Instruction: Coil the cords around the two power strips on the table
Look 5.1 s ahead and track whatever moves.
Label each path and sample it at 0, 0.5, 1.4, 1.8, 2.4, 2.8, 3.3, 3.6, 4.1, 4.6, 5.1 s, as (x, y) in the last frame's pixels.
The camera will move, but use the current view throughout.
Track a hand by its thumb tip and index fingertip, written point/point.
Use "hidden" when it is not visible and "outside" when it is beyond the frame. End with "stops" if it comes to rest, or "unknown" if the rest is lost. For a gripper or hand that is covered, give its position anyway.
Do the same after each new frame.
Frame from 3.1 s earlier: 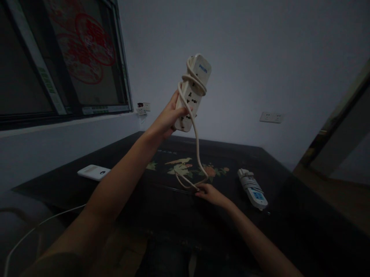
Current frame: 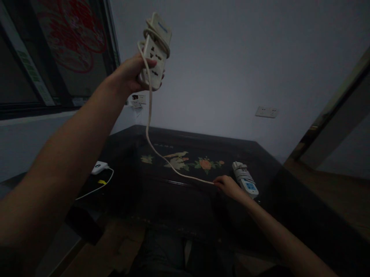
white Philips power strip with cord: (155, 52) (170, 33) (237, 110) (206, 146) (192, 153) (184, 166) (189, 175) (183, 181) (177, 186) (183, 210) (170, 187)
left hand: (158, 66)/(159, 62) (167, 49)/(176, 45) (220, 136)/(234, 103) (199, 165)/(200, 139) (193, 168)/(190, 153) (184, 173)/(186, 164) (186, 184)/(191, 173) (177, 186)/(188, 178) (165, 186)/(183, 208) (159, 226)/(181, 204) (157, 196)/(161, 192)
right hand: (216, 183)/(213, 185) (208, 167)/(207, 167) (235, 136)/(220, 133) (207, 157)/(197, 158) (203, 170)/(194, 174) (220, 179)/(221, 195) (234, 180)/(231, 191) (224, 190)/(219, 202) (215, 201)/(215, 215) (196, 178)/(200, 182) (181, 163)/(185, 162)

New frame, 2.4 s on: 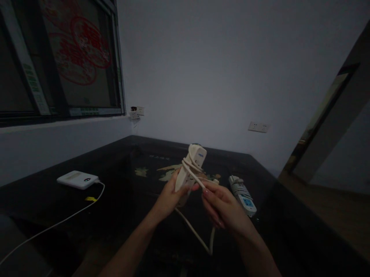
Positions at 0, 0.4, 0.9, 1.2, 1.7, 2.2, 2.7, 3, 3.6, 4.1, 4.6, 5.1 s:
white Philips power strip with cord: (190, 168) (182, 182) (188, 193) (181, 200) (175, 205) (181, 233) (167, 205) (159, 190) (154, 187) (160, 175) (166, 173) (164, 174)
left hand: (191, 185)/(188, 168) (182, 190)/(185, 180) (185, 204)/(189, 190) (175, 205)/(187, 196) (164, 206)/(183, 232) (157, 254)/(180, 226) (153, 216)/(156, 211) (149, 199)/(152, 193) (146, 196)/(154, 183) (151, 187)/(156, 167) (162, 188)/(162, 167) (163, 179)/(158, 162)
right hand: (202, 188)/(193, 192) (219, 197)/(220, 214) (234, 198)/(230, 211) (224, 209)/(219, 223) (215, 222)/(215, 238) (194, 195)/(198, 199) (178, 178)/(182, 177) (171, 174)/(175, 173) (168, 179)/(172, 179) (168, 178)/(170, 179) (177, 187)/(175, 194) (197, 202)/(191, 212)

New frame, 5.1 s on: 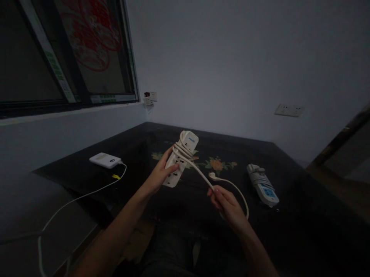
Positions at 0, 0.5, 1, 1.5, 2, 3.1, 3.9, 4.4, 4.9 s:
white Philips power strip with cord: (180, 158) (185, 177) (188, 175) (193, 176) (194, 186) (189, 192) (192, 199) (189, 201) (212, 230)
left hand: (180, 163)/(174, 146) (182, 182)/(179, 163) (188, 185)/(180, 161) (191, 193)/(185, 169) (193, 195)/(185, 172) (185, 192)/(195, 192) (186, 213)/(198, 198) (176, 205)/(179, 242) (183, 231)/(203, 248)
right hand: (214, 188)/(207, 196) (239, 197)/(232, 205) (217, 216)/(207, 214) (200, 201)/(195, 208) (207, 203)/(204, 213) (224, 206)/(220, 216) (227, 208)/(223, 215) (236, 221)/(233, 241) (218, 201)/(221, 203)

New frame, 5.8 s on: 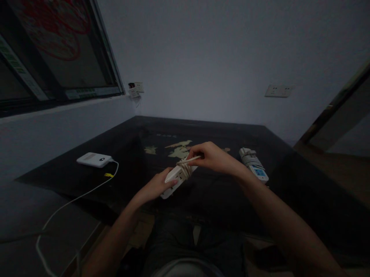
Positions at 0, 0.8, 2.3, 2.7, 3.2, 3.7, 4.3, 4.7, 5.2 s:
white Philips power strip with cord: (179, 176) (173, 161) (199, 185) (198, 185) (200, 195) (220, 223) (212, 204) (206, 187) (184, 156)
left hand: (178, 180)/(178, 173) (171, 167)/(169, 158) (194, 192)/(201, 183) (192, 189)/(202, 189) (193, 197)/(200, 230) (195, 227)/(217, 216) (207, 213)/(203, 188) (202, 195)/(199, 176) (182, 171)/(177, 155)
right hand: (187, 163)/(188, 163) (183, 177)/(184, 185) (226, 198)/(223, 208) (242, 198)/(235, 208) (224, 198)/(217, 203) (199, 177)/(204, 176) (190, 152)/(197, 158) (195, 142)/(199, 154) (213, 156)/(213, 160)

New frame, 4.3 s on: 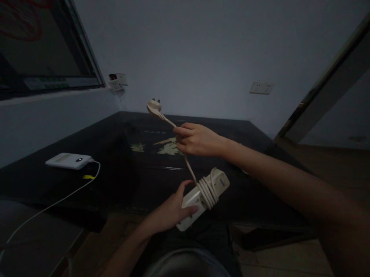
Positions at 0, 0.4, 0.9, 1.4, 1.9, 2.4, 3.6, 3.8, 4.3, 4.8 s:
white Philips power strip with cord: (203, 198) (196, 182) (174, 152) (168, 152) (166, 159) (167, 160) (174, 168) (173, 168) (176, 167) (214, 200)
left hand: (198, 207)/(194, 183) (193, 190)/(189, 172) (171, 167)/(166, 151) (168, 166)/(161, 155) (167, 168)/(160, 155) (169, 168)/(163, 158) (169, 168)/(176, 165) (167, 168)/(177, 165) (170, 166)/(181, 170) (200, 204)/(208, 186)
right hand: (179, 146)/(186, 152) (184, 136)/(189, 148) (203, 149)/(203, 154) (207, 191)/(210, 200) (207, 203)/(208, 209) (220, 179)/(216, 185) (226, 173)/(216, 166) (220, 175)/(211, 169) (201, 183)/(196, 188) (203, 186)/(197, 182)

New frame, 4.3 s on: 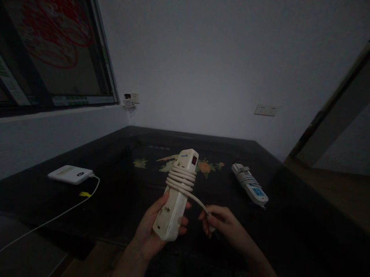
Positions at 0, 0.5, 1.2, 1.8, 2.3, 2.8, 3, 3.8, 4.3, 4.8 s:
white Philips power strip with cord: (177, 193) (221, 243) (202, 219) (195, 184) (185, 186) (185, 193) (189, 194) (180, 201) (178, 201) (181, 201)
left hand: (172, 192)/(183, 197) (204, 252)/(213, 222) unknown
right hand: (205, 216)/(198, 221) (207, 219)/(200, 212) (180, 201)/(184, 204) (189, 205)/(183, 206) (199, 215)/(195, 213) (208, 226)/(210, 218) (215, 222)/(227, 215) (210, 220)/(219, 212) (211, 218)/(219, 209) (208, 223)/(215, 205)

